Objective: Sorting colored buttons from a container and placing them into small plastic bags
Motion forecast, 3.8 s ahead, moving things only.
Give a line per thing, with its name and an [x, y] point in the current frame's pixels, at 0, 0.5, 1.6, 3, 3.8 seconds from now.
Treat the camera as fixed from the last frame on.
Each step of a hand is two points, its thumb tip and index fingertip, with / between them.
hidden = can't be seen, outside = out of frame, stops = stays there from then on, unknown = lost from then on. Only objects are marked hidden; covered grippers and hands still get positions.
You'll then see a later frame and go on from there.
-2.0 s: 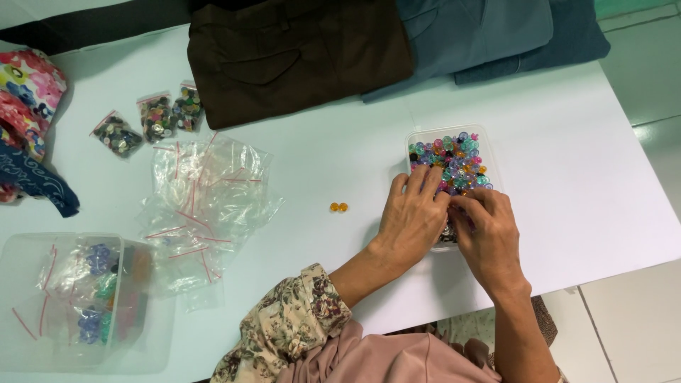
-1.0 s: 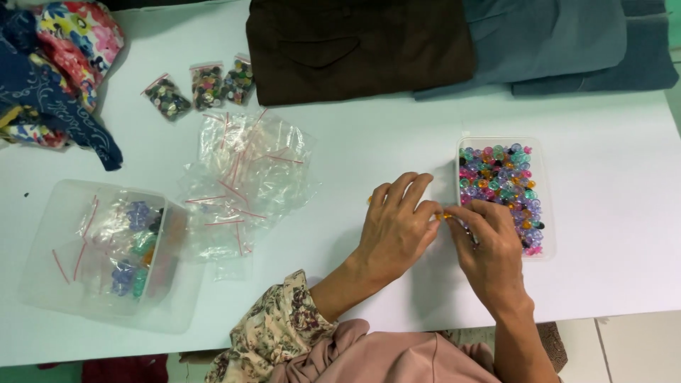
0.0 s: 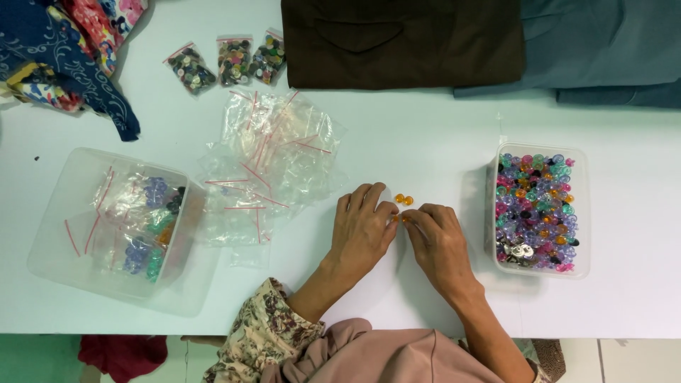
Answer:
left hand: [394, 222]/[392, 211] [413, 216]/[412, 207] [513, 196]/[512, 188] [392, 239]/[388, 235] [392, 244]/[389, 233]
right hand: [410, 221]/[405, 215] [426, 228]/[423, 217] [528, 212]/[529, 201] [419, 244]/[418, 232] [405, 242]/[407, 236]

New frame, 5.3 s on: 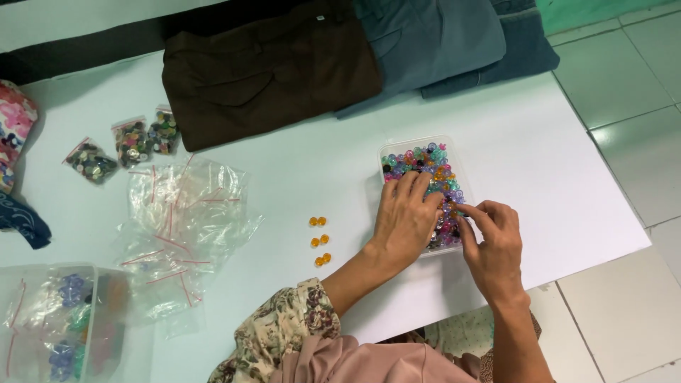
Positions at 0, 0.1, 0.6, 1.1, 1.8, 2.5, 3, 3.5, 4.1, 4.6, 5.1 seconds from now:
orange button: hidden hidden hidden hidden [324, 190] [319, 204] [314, 204] [311, 206] stops
orange button: hidden hidden hidden [450, 203] [341, 204] [323, 204] stops
left hand: [438, 212]/[438, 198] [440, 210]/[439, 198] [433, 207]/[435, 196] [434, 211]/[433, 200] [326, 197]/[321, 186] [318, 208]/[316, 201] [316, 209]/[315, 199] [366, 207]/[370, 199] [442, 183]/[445, 179] [445, 189]/[443, 179] [396, 215]/[390, 211]
right hand: [461, 217]/[460, 208] [460, 216]/[459, 208] [455, 216]/[452, 210] [455, 216]/[454, 208] [349, 207]/[344, 199] [329, 205]/[327, 201] [336, 203]/[330, 193] [395, 226]/[384, 218] [456, 203]/[455, 196] [455, 201]/[456, 194] [422, 226]/[424, 217]

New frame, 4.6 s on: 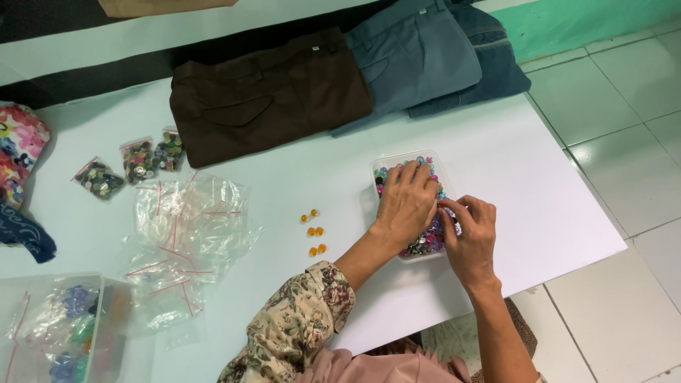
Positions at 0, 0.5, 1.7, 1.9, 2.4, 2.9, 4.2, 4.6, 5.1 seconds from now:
orange button: hidden [391, 222] [326, 292] [325, 292] [322, 294] stops
orange button: hidden [410, 228] [335, 290] stops
small clear zip bag: [183, 327] [183, 327] [183, 327] [183, 327] [183, 327] [180, 340] [314, 277] [314, 282] [310, 280]
left hand: [434, 199]/[431, 190] [388, 222]/[383, 218] [318, 292]/[312, 291] [319, 294]/[310, 291] [233, 322]/[227, 319] [182, 348]/[180, 350] [309, 278]/[305, 279] [312, 280]/[306, 281] [310, 278]/[301, 278]
right hand: [443, 210]/[443, 203] [412, 232]/[414, 223] [336, 292]/[330, 282] [337, 292]/[331, 282] [282, 303]/[268, 295] [230, 335]/[207, 324] [340, 273]/[336, 262] [326, 292]/[323, 279] [316, 292]/[317, 287]

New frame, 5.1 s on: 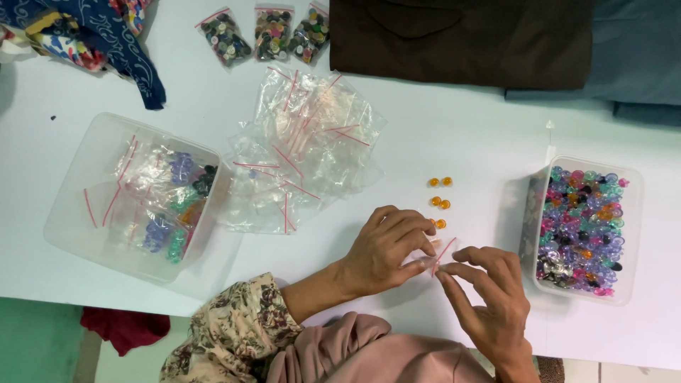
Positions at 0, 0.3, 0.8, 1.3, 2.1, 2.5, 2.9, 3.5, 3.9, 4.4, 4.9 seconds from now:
orange button: [420, 267] [420, 267] hidden hidden hidden hidden [436, 263] [431, 256] hidden hidden hidden
small clear zip bag: [436, 256] [425, 263] [423, 266] [422, 266] [420, 246] [420, 247] [422, 251] [423, 257] [421, 257] [422, 248] [422, 249]
left hand: [436, 254]/[428, 250] [442, 284]/[453, 239] [444, 274]/[448, 240] [438, 272]/[439, 245] [433, 254]/[432, 224] [435, 257]/[430, 227] [433, 257]/[431, 231] [430, 263]/[434, 237] [430, 263]/[434, 237] [432, 262]/[437, 227] [430, 261]/[435, 228]
right hand: [442, 273]/[445, 269] [438, 278]/[440, 279] [437, 276]/[438, 269] [423, 286]/[432, 260] [432, 278]/[436, 256] [425, 268]/[425, 259] [440, 269]/[441, 256] [433, 261]/[436, 247] [437, 263]/[438, 246] [437, 248]/[437, 236] [436, 247]/[436, 236]

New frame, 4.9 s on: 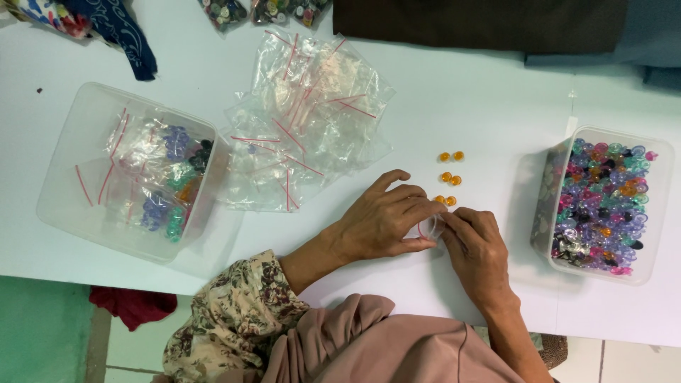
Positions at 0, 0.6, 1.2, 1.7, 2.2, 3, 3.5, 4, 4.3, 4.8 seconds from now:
orange button: [439, 199] [439, 199] [439, 199] [438, 206] [437, 213] hidden hidden hidden hidden hidden
orange button: [450, 200] [450, 200] [450, 200] [446, 208] [442, 215] hidden hidden hidden hidden hidden
orange button: [445, 156] [445, 156] [445, 156] [445, 156] [445, 156] [445, 156] [445, 156] [445, 156] [445, 156] [439, 173]
orange button: [459, 155] [459, 155] [459, 155] [459, 155] [459, 155] [459, 155] [459, 155] [459, 155] [459, 155] [450, 174]
small clear zip bag: [429, 228] [427, 227] [427, 223] [422, 214] [422, 214] [423, 213] [423, 210] [419, 207] [420, 204] [418, 201]
left hand: [438, 240]/[444, 206] [431, 240]/[442, 204] [435, 236]/[441, 199] [429, 227]/[431, 193] [429, 227]/[431, 194] [431, 227]/[432, 191] [433, 223]/[434, 186] [434, 221]/[433, 182] [432, 220]/[432, 180] [428, 216]/[429, 177]
right hand: [444, 226]/[444, 214] [441, 232]/[443, 221] [454, 209]/[460, 192] [442, 206]/[441, 193] [437, 217]/[438, 203] [451, 180]/[451, 167] [451, 181]/[450, 169] [433, 210]/[433, 194] [465, 170]/[470, 152] [437, 163]/[437, 153]

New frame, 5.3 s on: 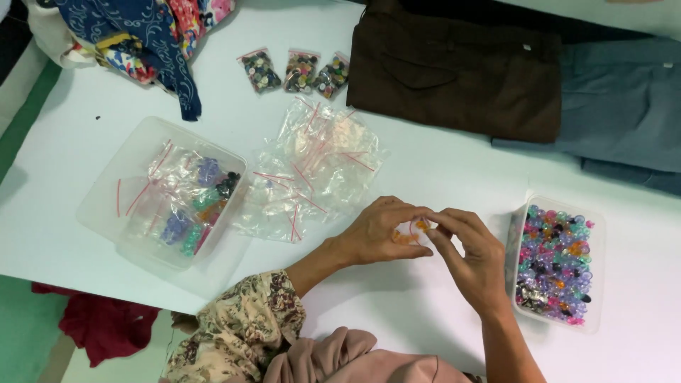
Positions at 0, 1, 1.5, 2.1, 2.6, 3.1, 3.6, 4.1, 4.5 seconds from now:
small clear zip bag: [411, 232] [459, 199] [464, 197] [470, 190] [467, 191] [461, 190] [464, 193] stops
left hand: [431, 255]/[434, 215] [453, 207]/[463, 177] [447, 197]/[451, 190] [452, 210]/[446, 200] [453, 209]/[446, 204] [449, 201]/[438, 205] [448, 200]/[442, 197] [454, 207]/[447, 201] [451, 204]/[446, 195]
right hand: [430, 231]/[429, 215] [454, 205]/[454, 203] [461, 207]/[459, 201] [467, 200]/[462, 206] [460, 204]/[455, 209] [455, 203]/[448, 206] [460, 200]/[456, 200] [461, 202]/[457, 205] [455, 199]/[457, 198]

